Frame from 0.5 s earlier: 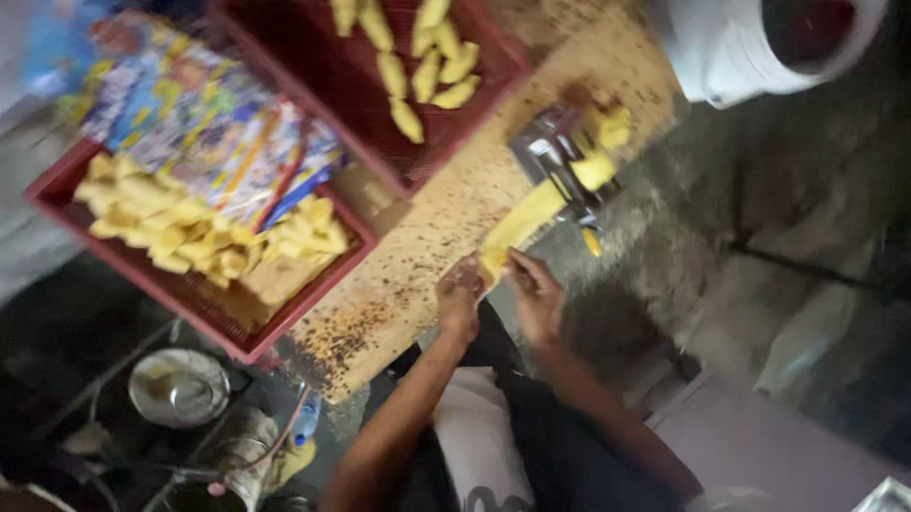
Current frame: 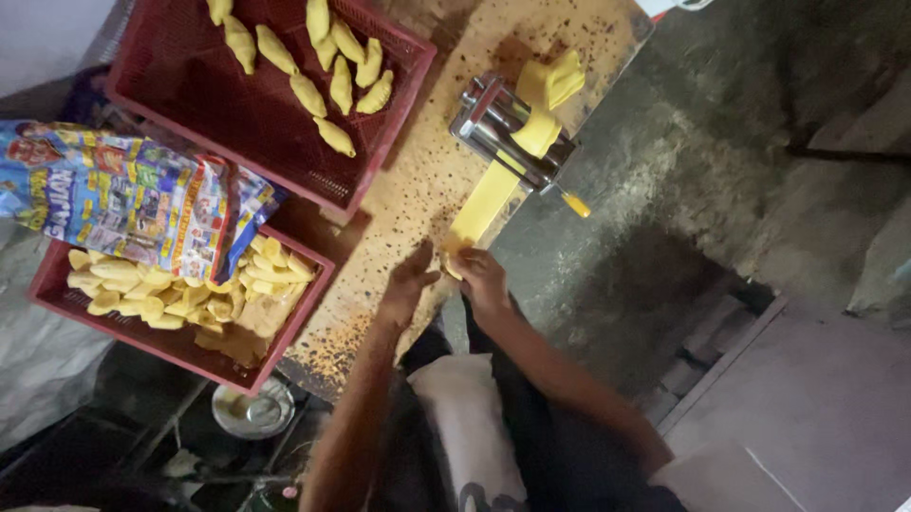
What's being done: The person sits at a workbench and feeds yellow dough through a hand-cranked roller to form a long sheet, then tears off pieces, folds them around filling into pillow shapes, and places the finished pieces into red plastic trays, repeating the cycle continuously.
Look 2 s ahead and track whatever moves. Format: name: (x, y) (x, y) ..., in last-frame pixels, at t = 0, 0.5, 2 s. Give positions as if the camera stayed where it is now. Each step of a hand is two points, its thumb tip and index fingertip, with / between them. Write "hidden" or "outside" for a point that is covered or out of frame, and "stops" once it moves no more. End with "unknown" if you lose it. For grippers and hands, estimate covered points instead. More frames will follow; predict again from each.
yellow dough strip: (481, 208) (486, 206) (437, 237)
left hand: (437, 272)/(432, 244) (472, 231)/(463, 260) (434, 202)/(440, 211)
right hand: (455, 256)/(454, 245) (476, 232)/(473, 230) (467, 196)/(460, 178)

